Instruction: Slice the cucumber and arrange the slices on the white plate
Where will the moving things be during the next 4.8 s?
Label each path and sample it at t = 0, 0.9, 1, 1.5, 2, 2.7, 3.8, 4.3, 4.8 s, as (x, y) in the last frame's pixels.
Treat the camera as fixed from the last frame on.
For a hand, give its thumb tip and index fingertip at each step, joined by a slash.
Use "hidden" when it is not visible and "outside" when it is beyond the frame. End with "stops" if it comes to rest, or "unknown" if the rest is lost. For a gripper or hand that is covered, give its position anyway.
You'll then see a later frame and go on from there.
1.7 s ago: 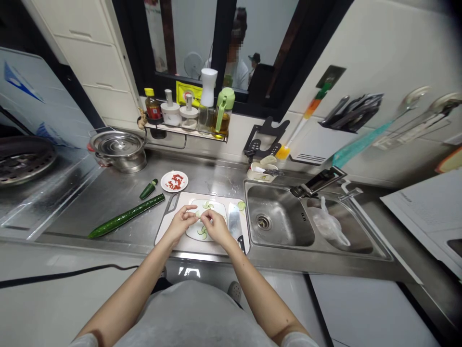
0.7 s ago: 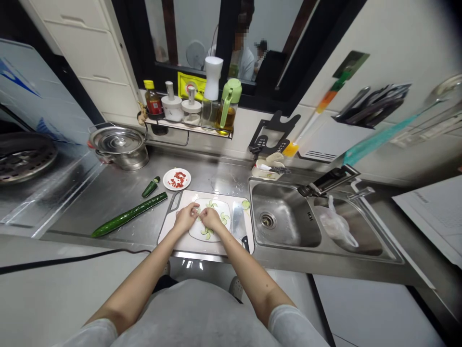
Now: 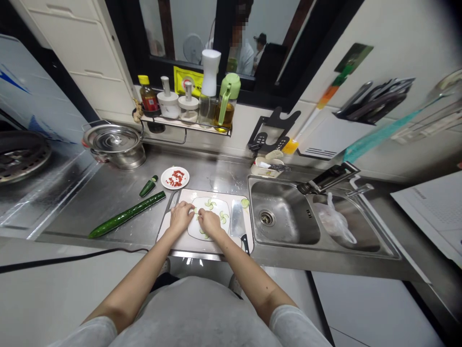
thin cucumber slice: hidden hidden (181, 220) (181, 220) (182, 219) (192, 204) (203, 209) (204, 211) (202, 217)
left hand: (192, 211)/(195, 208) (186, 211)/(187, 208) (179, 213)/(181, 210) (177, 220)/(177, 216) (182, 219)/(181, 217) (194, 213)/(191, 206) (201, 211)/(202, 208) (199, 214)/(203, 211) (202, 216)/(202, 211)
right hand: (200, 216)/(199, 215) (203, 216)/(204, 211) (209, 217)/(209, 213) (230, 226)/(227, 227) (229, 229)/(226, 230) (219, 215)/(216, 214) (206, 205)/(208, 210) (206, 209)/(207, 214) (206, 216)/(206, 220)

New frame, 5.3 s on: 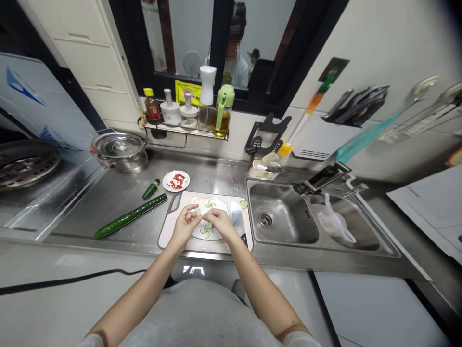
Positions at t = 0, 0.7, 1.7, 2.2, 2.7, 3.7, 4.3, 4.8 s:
small red chili piece: hidden hidden hidden hidden hidden hidden (175, 177) (190, 177)
left hand: (203, 215)/(198, 206) (196, 218)/(193, 215) (193, 213)/(194, 213) (193, 212)/(193, 211) (189, 213)/(191, 211) (169, 179)/(171, 178) (175, 179)/(174, 180) (191, 176)/(190, 178)
right hand: (205, 214)/(205, 218) (199, 216)/(204, 218) (202, 213)/(201, 213) (201, 212)/(202, 211) (219, 216)/(217, 218) (230, 222)/(229, 227) (227, 223)/(227, 229) (226, 209)/(225, 214)

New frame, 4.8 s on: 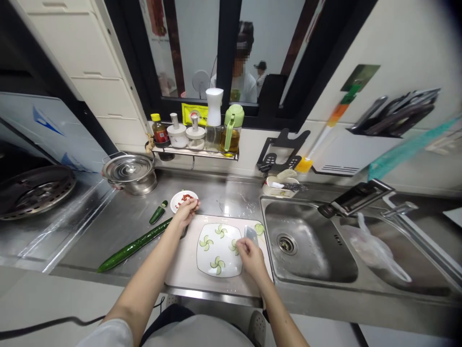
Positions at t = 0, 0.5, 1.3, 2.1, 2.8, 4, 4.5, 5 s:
small red chili piece: (197, 202) (219, 214) (221, 228) stops
left hand: (198, 200)/(198, 201) (219, 217)/(216, 211) (217, 222)/(215, 218) (217, 229)/(218, 228) (217, 229)/(218, 228) (177, 204)/(178, 204) stops
right hand: (237, 243)/(237, 247) (223, 217)/(220, 216) (225, 227)/(223, 229) (223, 229)/(222, 231) (224, 230)/(223, 231) (221, 258)/(218, 262) stops

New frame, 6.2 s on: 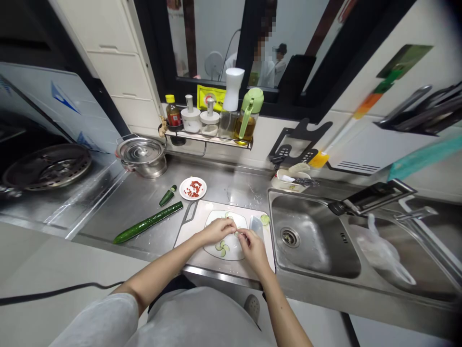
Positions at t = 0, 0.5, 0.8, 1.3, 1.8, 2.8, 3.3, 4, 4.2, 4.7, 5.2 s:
small red chili piece: (237, 230) (241, 238) (239, 241) (244, 233) (239, 235) (240, 234) (240, 236) hidden hidden hidden hidden
left hand: (234, 228)/(234, 231) (239, 239)/(238, 241) (237, 241)/(236, 244) (232, 224)/(232, 225) (236, 231)/(236, 229) (238, 232)/(237, 231) (238, 231)/(237, 230) (229, 224)/(223, 221) (216, 211)/(211, 209) (219, 219)/(216, 214) (219, 224)/(218, 218)
right hand: (241, 234)/(236, 233) (243, 241)/(240, 242) (242, 243)/(239, 246) (247, 234)/(245, 235) (243, 234)/(242, 235) (242, 235)/(241, 234) (247, 234)/(244, 232) (241, 233)/(238, 232) (239, 233)/(236, 233) (228, 223)/(225, 222) (221, 226)/(219, 226)

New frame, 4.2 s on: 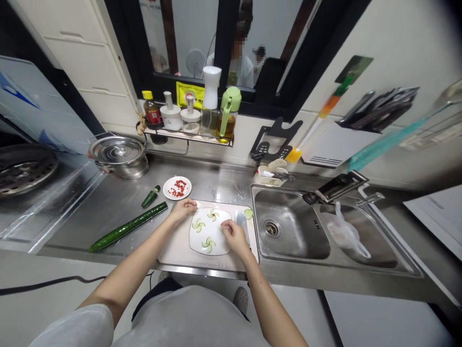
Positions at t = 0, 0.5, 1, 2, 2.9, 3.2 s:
small red chili piece: hidden (201, 211) (203, 218) (209, 241) stops
left hand: (201, 207)/(196, 206) (203, 215)/(201, 211) (203, 220)/(203, 214) (205, 236)/(207, 232) (204, 241)/(208, 238) (205, 241)/(208, 238)
right hand: (224, 227)/(221, 228) (213, 218)/(210, 217) (206, 221)/(203, 222) (213, 240)/(212, 242) stops

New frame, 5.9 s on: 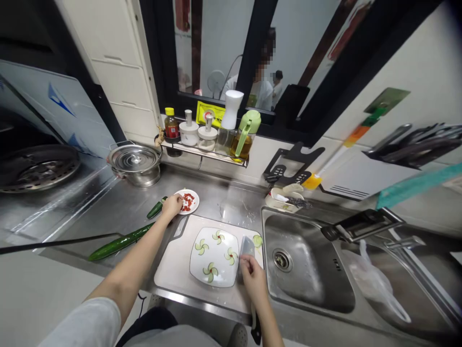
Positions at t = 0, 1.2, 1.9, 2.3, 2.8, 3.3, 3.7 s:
small red chili piece: hidden hidden hidden hidden (186, 201) (190, 201) (197, 217)
left hand: (181, 200)/(183, 200) (183, 201)/(183, 198) (184, 202)/(185, 203) (183, 198)/(182, 200) (186, 201)/(187, 202) (191, 200)/(189, 201) (199, 217)/(198, 215)
right hand: (242, 259)/(240, 260) (237, 259)/(234, 259) (237, 263)/(235, 264) (237, 261)/(235, 263) (237, 261)/(234, 262) (236, 261)/(233, 263) (224, 245)/(220, 244)

